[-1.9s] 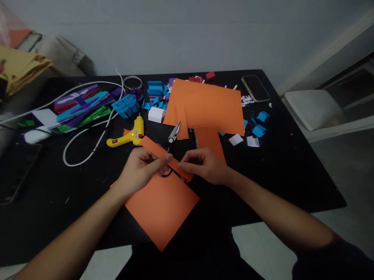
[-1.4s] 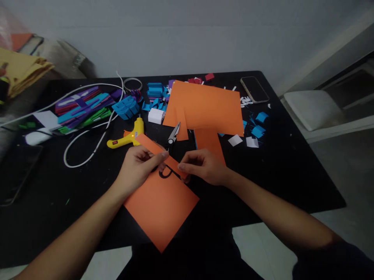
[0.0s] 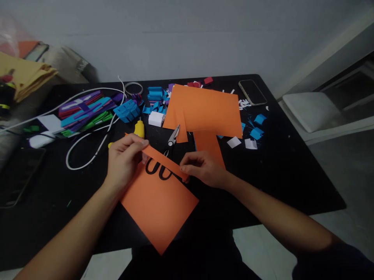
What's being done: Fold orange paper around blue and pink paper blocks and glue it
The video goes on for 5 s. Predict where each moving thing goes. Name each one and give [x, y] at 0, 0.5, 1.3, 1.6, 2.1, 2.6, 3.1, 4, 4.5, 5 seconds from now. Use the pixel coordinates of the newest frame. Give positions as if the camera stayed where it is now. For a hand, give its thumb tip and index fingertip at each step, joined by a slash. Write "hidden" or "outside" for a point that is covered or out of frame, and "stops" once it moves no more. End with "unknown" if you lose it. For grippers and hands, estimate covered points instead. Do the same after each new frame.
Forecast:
orange paper strip: [159, 158] [164, 162] [174, 172] [172, 172] [175, 178] [170, 173] [174, 177] [167, 155] [164, 154] [166, 158]
left hand: [147, 142]/[146, 148] [155, 146]/[152, 153] [167, 165]/[164, 168] [157, 155]/[159, 157] [170, 178]/[172, 183] [157, 157]/[157, 161] [168, 174]/[170, 180] [162, 148]/[157, 157] [150, 138]/[151, 157] [168, 153]/[163, 161]
right hand: [179, 169]/[182, 172] [179, 163]/[179, 165] [177, 175]/[182, 179] [177, 176]/[182, 180] [178, 185]/[181, 186] [178, 178]/[183, 180] [178, 182]/[182, 182] [176, 166]/[178, 171] [176, 165]/[175, 172] [174, 176]/[175, 178]

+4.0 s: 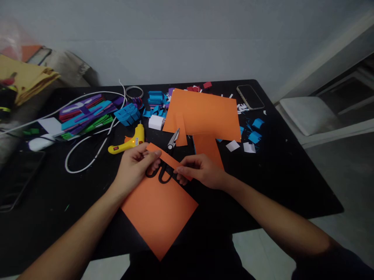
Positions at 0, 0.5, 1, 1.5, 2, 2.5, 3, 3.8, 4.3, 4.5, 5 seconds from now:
orange paper strip: [167, 159] [164, 157] [166, 161] [169, 165] [169, 162] [172, 165] [173, 165] [174, 159] stops
left hand: [162, 152]/[157, 160] [150, 142]/[150, 160] [168, 156]/[163, 165] [174, 161]/[162, 165] [173, 170]/[172, 168] [175, 174]/[171, 178] [174, 165]/[173, 166] [166, 157]/[166, 157] stops
right hand: [175, 170]/[177, 175] [175, 169]/[175, 176] [173, 180]/[174, 182] [177, 183]/[174, 168] [175, 171]/[177, 173] [176, 168]/[177, 168] [177, 169]/[178, 167] [178, 164]/[182, 163] [180, 160]/[187, 153] [181, 159]/[187, 154] [181, 159]/[187, 157]

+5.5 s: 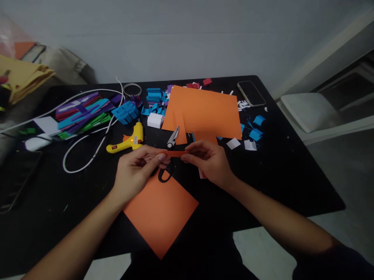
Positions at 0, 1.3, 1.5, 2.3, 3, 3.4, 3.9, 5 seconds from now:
orange paper strip: [175, 154] [175, 154] [175, 153] [175, 153] [175, 153] [178, 161] [178, 159] [176, 156]
left hand: [165, 155]/[165, 154] [163, 155]/[163, 155] [162, 154]/[163, 155] [162, 154]/[163, 156] [161, 154]/[162, 156] [170, 167]/[166, 175] [169, 164]/[165, 172] [164, 157]/[162, 164]
right hand: [181, 158]/[186, 150] [183, 155]/[187, 153] [184, 156]/[187, 154] [183, 156]/[187, 155] [184, 154]/[187, 154] [186, 151]/[188, 153] [187, 149]/[188, 153] [186, 152]/[189, 154]

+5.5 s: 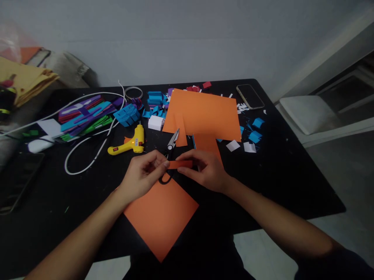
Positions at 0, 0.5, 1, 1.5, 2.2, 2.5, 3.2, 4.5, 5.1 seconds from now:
orange paper strip: [179, 164] [176, 164] [177, 166] [177, 167] [177, 167] [177, 167] [178, 170] stops
left hand: [169, 162]/[165, 169] [170, 160]/[170, 162] [172, 164]/[171, 158] [173, 165]/[171, 156] [174, 166]/[172, 156] [168, 157]/[173, 157] [172, 163]/[174, 161] [174, 168]/[175, 166] [176, 166]/[175, 166]

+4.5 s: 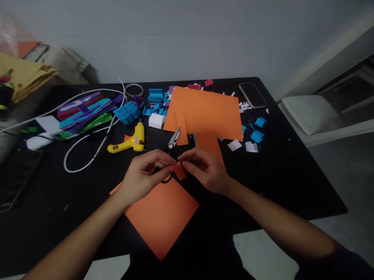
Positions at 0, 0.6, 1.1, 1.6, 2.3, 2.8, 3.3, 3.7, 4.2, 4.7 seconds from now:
orange paper strip: [179, 170] [179, 172] [179, 167] [178, 163] [176, 160] [178, 156] [180, 153] [182, 151] [185, 147] [184, 147]
yellow hot glue gun: [132, 142] [132, 142] [132, 142] [132, 142] [132, 142] [132, 141] [134, 140] [136, 144] [149, 153] [150, 153]
left hand: [175, 167]/[176, 165] [177, 165]/[175, 166] [176, 163]/[172, 165] [173, 159]/[171, 165] [140, 144]/[147, 141] [128, 147]/[129, 136] [143, 146]/[140, 146] [145, 150]/[144, 148] [155, 159]/[150, 166] [155, 158]/[151, 165]
right hand: [182, 164]/[178, 161] [181, 164]/[177, 164] [179, 166]/[175, 164] [179, 164]/[175, 159] [180, 165]/[177, 157] [180, 162]/[181, 156] [182, 159]/[186, 153] [184, 156]/[189, 153] [185, 154]/[190, 150] [185, 154]/[190, 150]

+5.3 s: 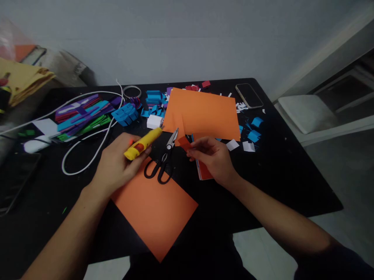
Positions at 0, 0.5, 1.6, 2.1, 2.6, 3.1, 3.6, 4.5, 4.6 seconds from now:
orange paper strip: [185, 145] [180, 154] [175, 159] [177, 152] [173, 156] [173, 156] [176, 170] [168, 155] [167, 156]
yellow hot glue gun: [142, 145] [136, 143] [137, 139] stops
left hand: [146, 150]/[145, 146] [133, 151]/[133, 139] [164, 157]/[164, 161] [148, 146]/[148, 151] [153, 151]/[152, 151] [157, 151]/[158, 149] [173, 167]/[171, 173] [164, 154]/[161, 155] [164, 155]/[160, 155]
right hand: [187, 151]/[193, 147] [181, 159]/[188, 154] [181, 161]/[189, 153] [186, 154]/[194, 145] [183, 157]/[190, 149] [183, 157]/[190, 149] [177, 168]/[182, 158] [203, 157]/[211, 138] [201, 158]/[209, 137]

